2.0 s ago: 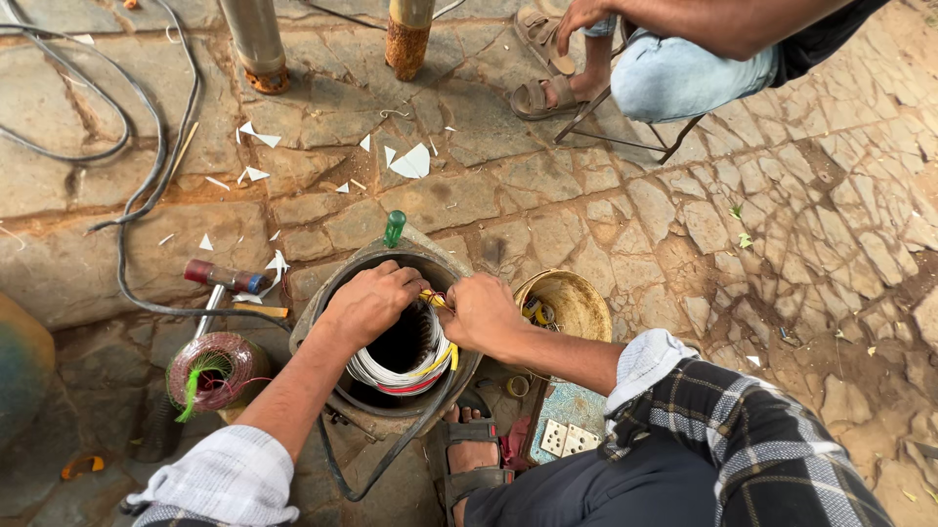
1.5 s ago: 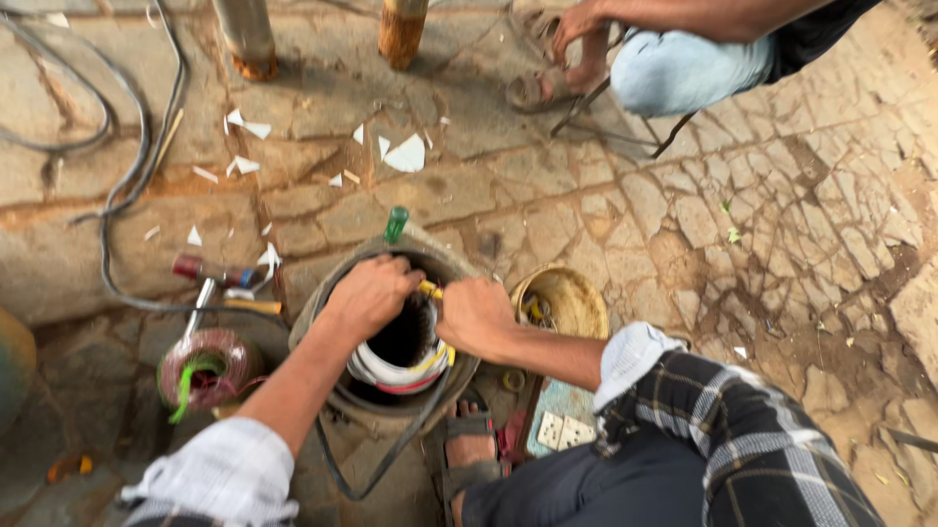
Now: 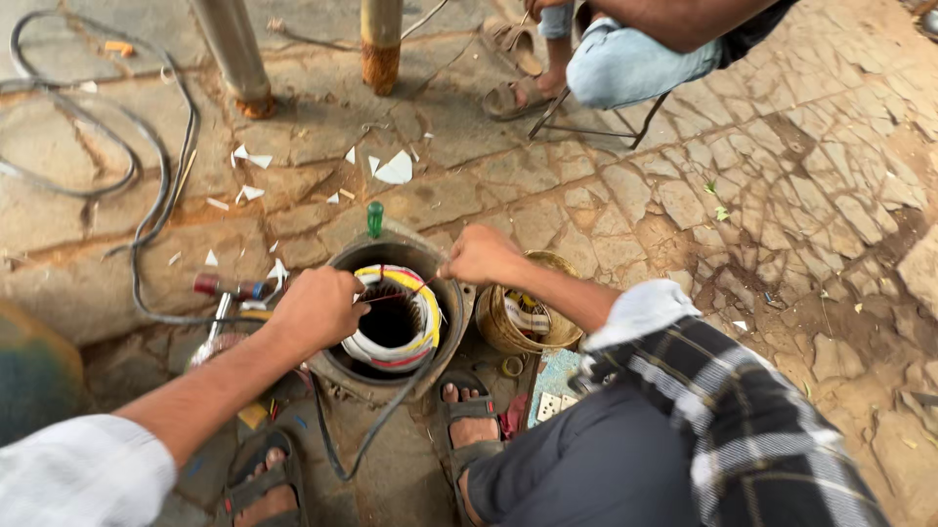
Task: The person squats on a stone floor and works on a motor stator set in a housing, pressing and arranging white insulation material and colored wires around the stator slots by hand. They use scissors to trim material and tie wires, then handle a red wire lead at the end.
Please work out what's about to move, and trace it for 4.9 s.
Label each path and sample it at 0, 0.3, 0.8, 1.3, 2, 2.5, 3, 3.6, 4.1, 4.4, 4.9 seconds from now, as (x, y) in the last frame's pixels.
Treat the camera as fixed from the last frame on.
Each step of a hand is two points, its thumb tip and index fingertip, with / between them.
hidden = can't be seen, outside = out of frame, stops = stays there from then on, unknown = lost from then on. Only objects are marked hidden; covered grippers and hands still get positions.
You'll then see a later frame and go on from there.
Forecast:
thin red tying string: (381, 275) (383, 275) (384, 285) (386, 279) (423, 287) (423, 290) (419, 291) (426, 289) stops
left hand: (362, 313)/(354, 302) (362, 297)/(349, 293) (354, 309)/(353, 309) (360, 296)/(357, 296) (396, 294)/(406, 266) (399, 293)/(410, 277) (402, 291)/(410, 281) (397, 301)/(409, 286) (397, 292)/(413, 282) (401, 294)/(410, 282) (399, 299)/(407, 292)
right hand: (439, 276)/(456, 272) (431, 267)/(453, 245) (407, 304)/(415, 295) (405, 276)/(413, 273) (428, 308)/(454, 298) (425, 322)/(433, 321) (414, 319)/(424, 332) (423, 306)/(432, 301) (441, 291)/(437, 291) (439, 293)/(442, 284) (447, 277)/(452, 274)

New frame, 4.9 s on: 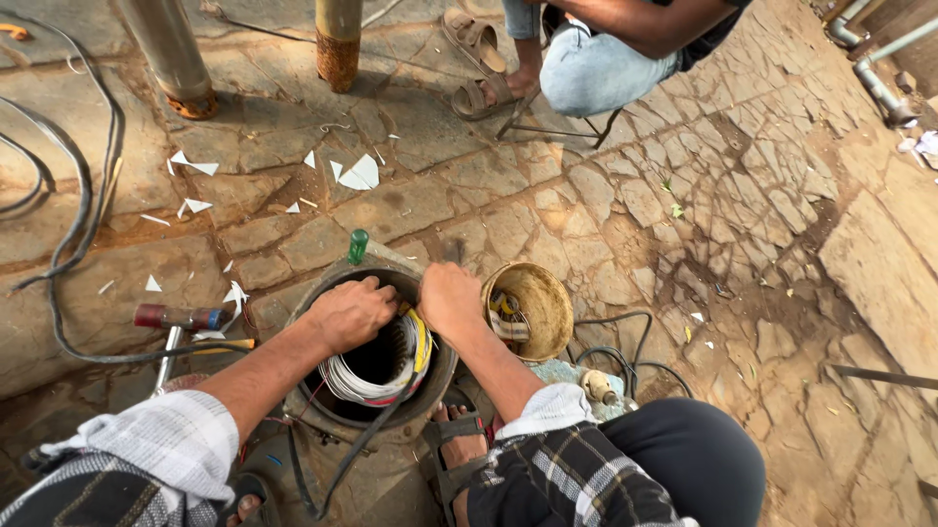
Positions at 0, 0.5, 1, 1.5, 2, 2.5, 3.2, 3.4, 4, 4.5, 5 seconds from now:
thin red tying string: (407, 307) (406, 309) (407, 307) (406, 306) (406, 306) (372, 296) (402, 312) (404, 307) (384, 319) (404, 310) (406, 319)
left hand: (377, 320)/(385, 311) (374, 313)/(384, 301) (381, 313)/(381, 304) (371, 308)/(383, 298) (373, 257)/(383, 259) (345, 312)/(342, 312) (397, 346)/(372, 363) (387, 347)/(363, 361) (331, 339)/(339, 337) (355, 350)/(356, 342) (398, 337)/(406, 318)
right hand: (428, 295)/(433, 291) (407, 336)/(426, 332) (412, 335)/(428, 326) (410, 330)/(429, 333) (438, 308)/(472, 300) (384, 297)/(425, 282) (421, 298)/(454, 294) (435, 288)/(445, 293) (453, 302)/(461, 300) (429, 288)/(425, 299) (436, 354)/(432, 341)

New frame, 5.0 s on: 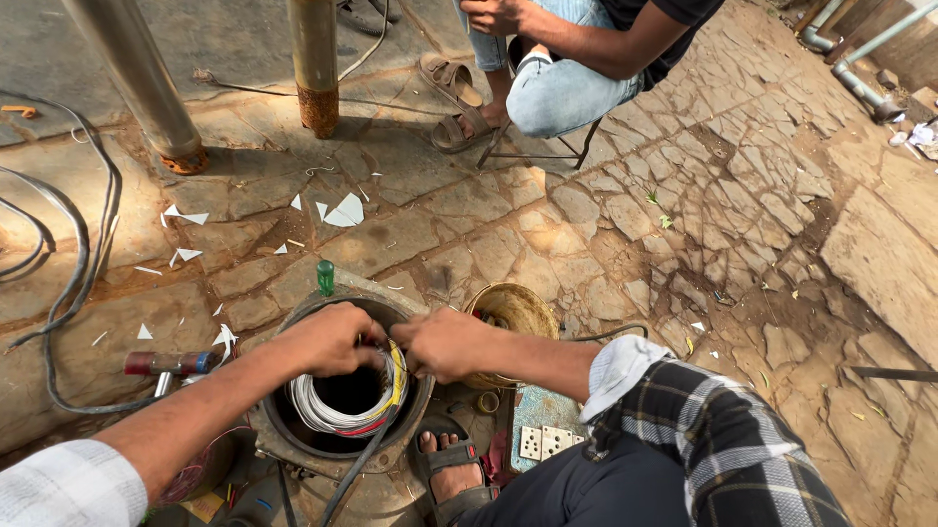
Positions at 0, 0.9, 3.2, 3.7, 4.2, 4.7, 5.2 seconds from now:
orange-handled scissors: hidden hidden outside (531, 513) (525, 354) (484, 306) (465, 328)
thin red tying string: (387, 347) (359, 327) hidden (346, 336) (354, 330) (389, 342) (345, 377)
left hand: (379, 365)/(388, 347) (374, 342)/(368, 339) unknown
right hand: (418, 380)/(415, 368) (380, 337)/(411, 319) outside unknown

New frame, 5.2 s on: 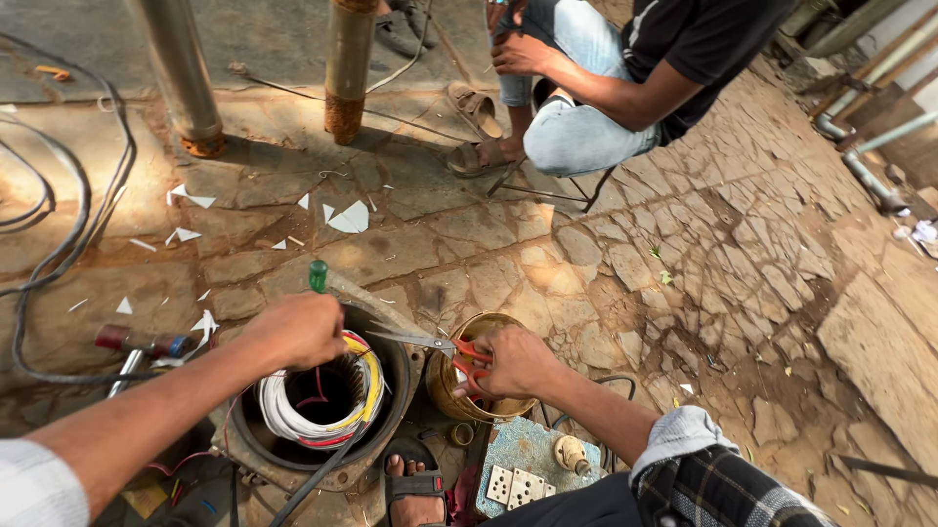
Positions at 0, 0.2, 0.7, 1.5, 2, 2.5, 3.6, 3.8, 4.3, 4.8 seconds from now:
orange-handled scissors: (448, 350) (439, 357) (414, 361) (402, 365) (517, 339) (524, 356) stops
thin red tying string: (319, 384) (342, 369) (311, 366) (298, 377) (322, 393) (256, 361) (295, 352) (297, 335) hidden hidden
left hand: (336, 347)/(329, 340) (337, 334)/(326, 327) (352, 317)/(344, 312) (365, 306)/(356, 303) (289, 284)/(282, 259) (299, 312)/(235, 344) (274, 336)/(266, 350) (158, 250)/(148, 231) (291, 304)/(278, 280) (265, 379)/(279, 327)
right hand: (458, 397)/(489, 370) (457, 402)/(491, 376) (434, 412)/(474, 379) (408, 406)/(444, 374) (542, 354)/(543, 343) (537, 358)/(549, 353) (401, 421)/(401, 441) (395, 390)/(418, 370) (383, 357)/(423, 321) (390, 362)/(411, 323)

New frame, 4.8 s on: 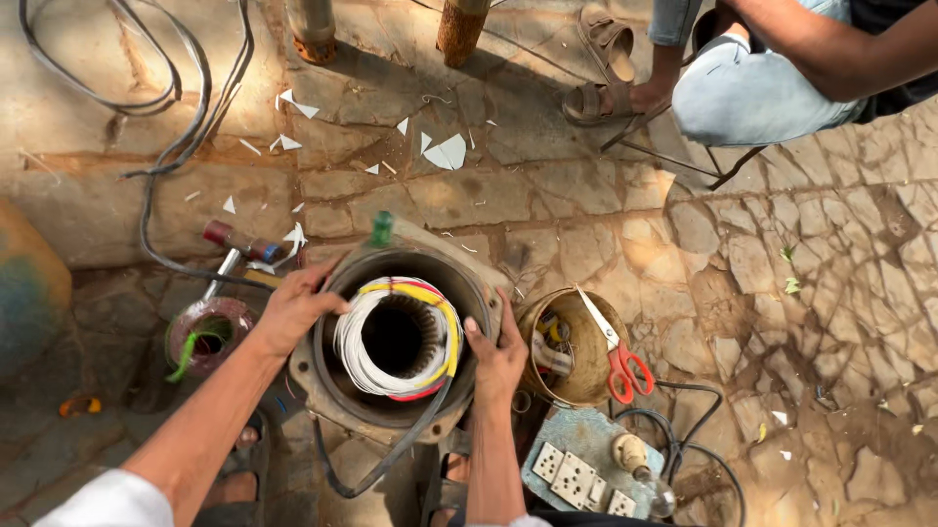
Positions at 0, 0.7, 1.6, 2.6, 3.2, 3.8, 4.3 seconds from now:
thin red tying string: hidden hidden (411, 306) (419, 313) (433, 293) (441, 352) (397, 500)
left hand: (343, 307)/(362, 257) (286, 306)/(266, 262) (419, 282)/(451, 270) (416, 288)/(449, 276) (419, 290)/(446, 281) (447, 325)/(445, 321) outside/(380, 394)
right hand: (465, 319)/(493, 282) (454, 277)/(477, 234) (433, 378)/(459, 346) (443, 313)/(454, 311) (445, 319)/(453, 302) (419, 399)/(415, 332) (388, 463)/(331, 372)

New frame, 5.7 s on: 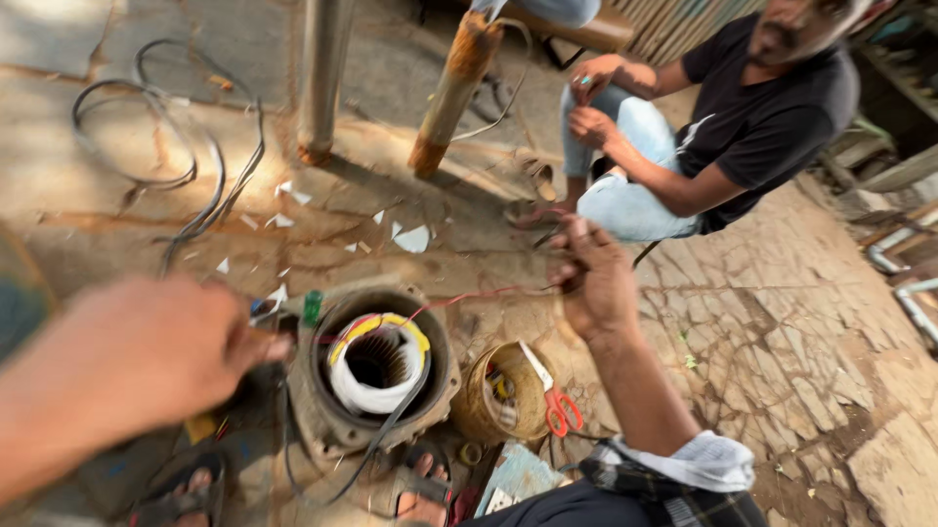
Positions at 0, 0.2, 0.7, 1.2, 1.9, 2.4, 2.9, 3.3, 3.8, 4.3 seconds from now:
thin red tying string: (440, 302) (417, 330) (377, 430) (372, 405) (367, 398) (372, 397) (380, 417) (380, 417) (386, 414) (376, 364)
left hand: (292, 358)/(225, 359) (280, 307)/(243, 318) (283, 467)/(273, 450) (262, 484)/(267, 467) (263, 487)/(266, 466) (255, 490)/(262, 471) (259, 514)/(270, 492) (258, 518)/(272, 494) (269, 495)/(281, 479) (292, 408)/(294, 392)
right hand: (582, 221)/(573, 215) (591, 232)/(587, 226) (484, 299)/(480, 288) (442, 308)/(443, 302) (428, 319)/(439, 324) (427, 325)/(440, 338) (432, 327)/(443, 325) (430, 324)/(439, 322) (427, 323)/(437, 317) (412, 326)/(419, 315)

